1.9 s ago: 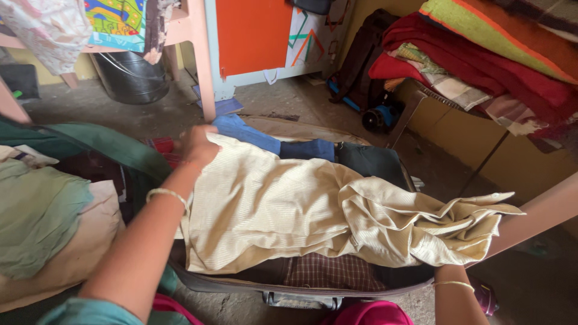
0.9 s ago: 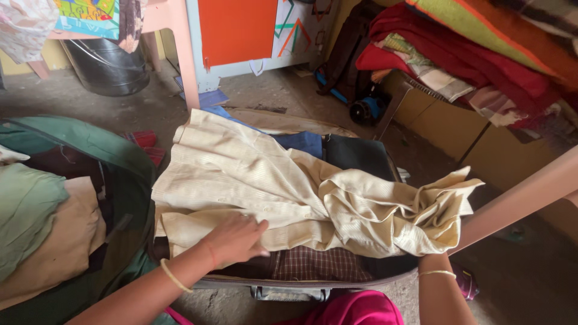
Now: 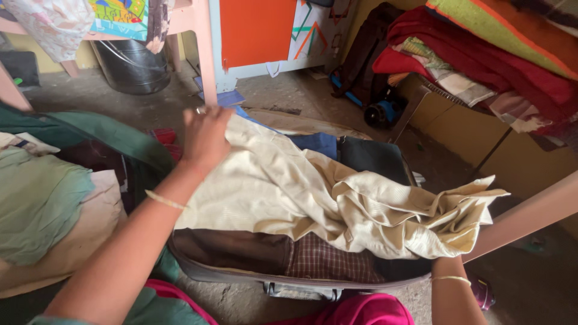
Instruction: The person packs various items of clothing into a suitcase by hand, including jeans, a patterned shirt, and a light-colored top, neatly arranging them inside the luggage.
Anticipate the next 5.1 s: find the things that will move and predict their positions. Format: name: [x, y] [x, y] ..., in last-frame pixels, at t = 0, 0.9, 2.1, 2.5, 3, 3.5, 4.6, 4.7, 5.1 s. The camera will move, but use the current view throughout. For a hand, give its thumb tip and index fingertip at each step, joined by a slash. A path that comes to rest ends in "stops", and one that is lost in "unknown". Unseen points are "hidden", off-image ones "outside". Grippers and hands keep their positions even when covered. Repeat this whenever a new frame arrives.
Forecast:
cream striped shirt: [321, 197] [319, 197] [340, 196] [335, 196] [325, 168] [274, 124] [341, 23] [366, 30] [316, 168]
left hand: [220, 131]/[231, 114] [213, 218]/[218, 215] [236, 132]/[229, 125] [222, 124]/[216, 112] [182, 78]/[179, 71] [12, 16]/[0, 6] [71, 39]/[67, 35] [87, 50]/[83, 46] [141, 178]/[135, 180]
right hand: [444, 205]/[453, 195] [444, 204]/[450, 195] [443, 209]/[446, 202] [447, 213]/[448, 206] [471, 206]/[462, 192] [498, 150]/[490, 123] [500, 123]/[575, 107] [522, 123]/outside [544, 186]/outside

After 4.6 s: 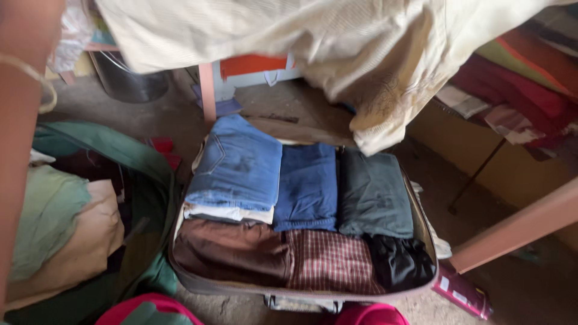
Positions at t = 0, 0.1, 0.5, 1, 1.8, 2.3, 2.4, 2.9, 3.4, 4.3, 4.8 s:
cream striped shirt: [343, 41] [367, 48] [318, 177] [282, 174] [286, 176] [301, 186] [298, 187] [294, 198] [286, 204] [290, 189] [284, 179]
left hand: [87, 53]/[84, 50] [102, 64]/[99, 60] [149, 186]/[143, 188] [243, 138]/[274, 156] [243, 140]/[250, 141] [222, 153]/[230, 155] [223, 162]/[230, 164] [209, 161]/[207, 162] [199, 169]/[195, 165] [202, 148]/[205, 152] [169, 81]/[178, 77]
right hand: [494, 135]/[564, 120] [515, 136]/outside [538, 195]/outside [321, 170]/[319, 152] [241, 225]/[234, 211] [321, 211]/[321, 204] [324, 216]/[324, 208] [323, 235]/[321, 224] [380, 171]/[399, 177] [305, 236]/[303, 211] [295, 195]/[305, 178]

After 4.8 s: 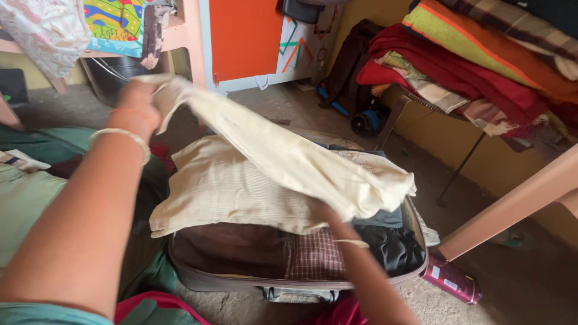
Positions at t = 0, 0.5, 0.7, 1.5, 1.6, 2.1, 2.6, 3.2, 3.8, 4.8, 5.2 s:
cream striped shirt: [275, 176] [285, 194] [284, 188] [292, 195] [289, 192] [294, 196] [295, 198] [292, 194] [288, 196] [292, 190] [287, 194]
left hand: [159, 84]/[168, 80] [166, 178]/[163, 180] [171, 150]/[170, 145] [277, 176]/[277, 161] [276, 179]/[276, 163] [274, 179]/[272, 167] [278, 179]/[280, 160] [275, 172]/[271, 163] [267, 167]/[266, 157] [285, 191]/[288, 175] [380, 227]/[382, 224]
right hand: [287, 191]/[295, 175] [330, 217]/[327, 202] [346, 224]/[337, 217] [411, 195]/[407, 187] [411, 203]/[405, 191] [435, 219]/[412, 195] [446, 177]/[445, 176] [431, 218]/[416, 206] [421, 204]/[412, 197] [444, 206]/[431, 225] [424, 193]/[424, 203]

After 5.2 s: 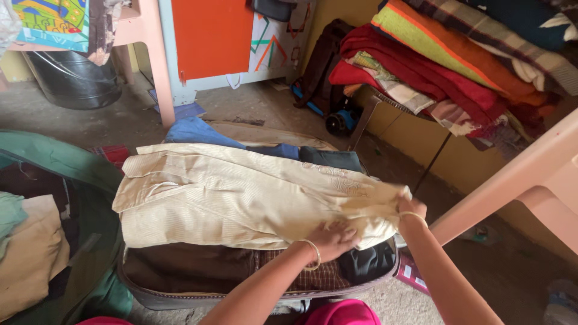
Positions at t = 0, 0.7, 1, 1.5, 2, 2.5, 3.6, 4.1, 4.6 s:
cream striped shirt: [257, 197] [231, 191] [233, 194] [234, 194] [234, 188] [206, 191] [225, 190] [268, 192] [244, 190]
left hand: [352, 231]/[355, 226] [276, 184]/[266, 169] [258, 176]/[251, 155] [274, 180]/[257, 164] [259, 172]/[275, 173] [232, 181]/[254, 181] [224, 153]/[245, 147] [251, 160]/[270, 162] [252, 170]/[249, 151]
right hand: [397, 190]/[398, 200] [310, 227]/[304, 191] [290, 215]/[286, 187] [328, 189]/[337, 177] [309, 161]/[305, 163] [235, 203]/[230, 179] [276, 172]/[287, 171] [277, 187]/[284, 171] [237, 205]/[239, 181]

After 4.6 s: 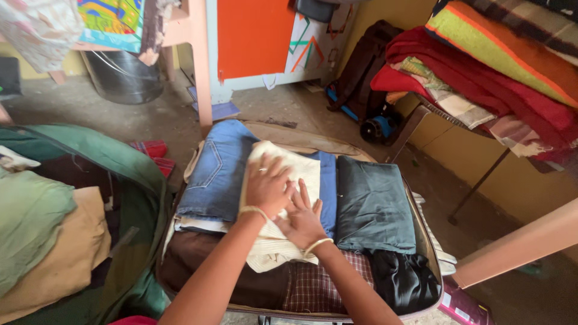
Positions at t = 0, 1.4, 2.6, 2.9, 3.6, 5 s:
cream striped shirt: [282, 203] [315, 189] [307, 203] stops
left hand: [292, 183]/[291, 163] [305, 181]/[299, 169] [318, 169]/[307, 164] [318, 171]/[306, 163] [314, 228]/[300, 172] [314, 246]/[303, 179]
right hand: [274, 219]/[277, 193] [334, 166]/[352, 141] [308, 177]/[313, 160] [310, 177]/[314, 161] [304, 178]/[312, 164] [306, 176]/[313, 163]

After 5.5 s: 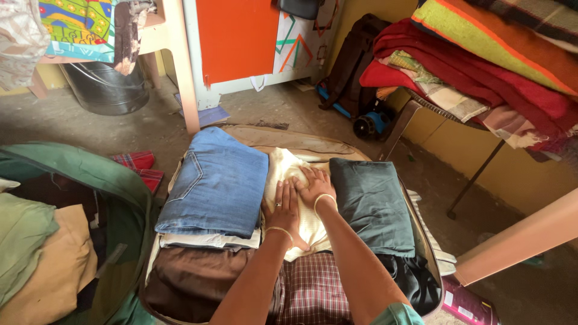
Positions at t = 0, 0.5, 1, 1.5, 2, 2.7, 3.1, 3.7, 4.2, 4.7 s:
cream striped shirt: [296, 206] [297, 204] [295, 208] [297, 208] [301, 203] [311, 186] stops
light green garment: [22, 237] [22, 237] [22, 237] [22, 237] [22, 237] [22, 237] [22, 237] [37, 228] [28, 220] [147, 114]
left hand: [305, 251]/[290, 184] [304, 252]/[291, 186] [306, 200]/[292, 181] [304, 182]/[284, 169] [304, 199]/[283, 179] [215, 222]/[220, 213] [118, 263]/[117, 244] [53, 273]/[41, 249] [18, 244]/[25, 242] outside/[46, 143]
right hand: [294, 180]/[302, 166] [295, 181]/[303, 167] [297, 181]/[302, 167] [296, 178]/[302, 167] [297, 188]/[309, 168] [240, 187]/[236, 182] [108, 264]/[104, 241] [67, 266]/[70, 250] [105, 231]/[107, 241] [178, 131]/[173, 130]

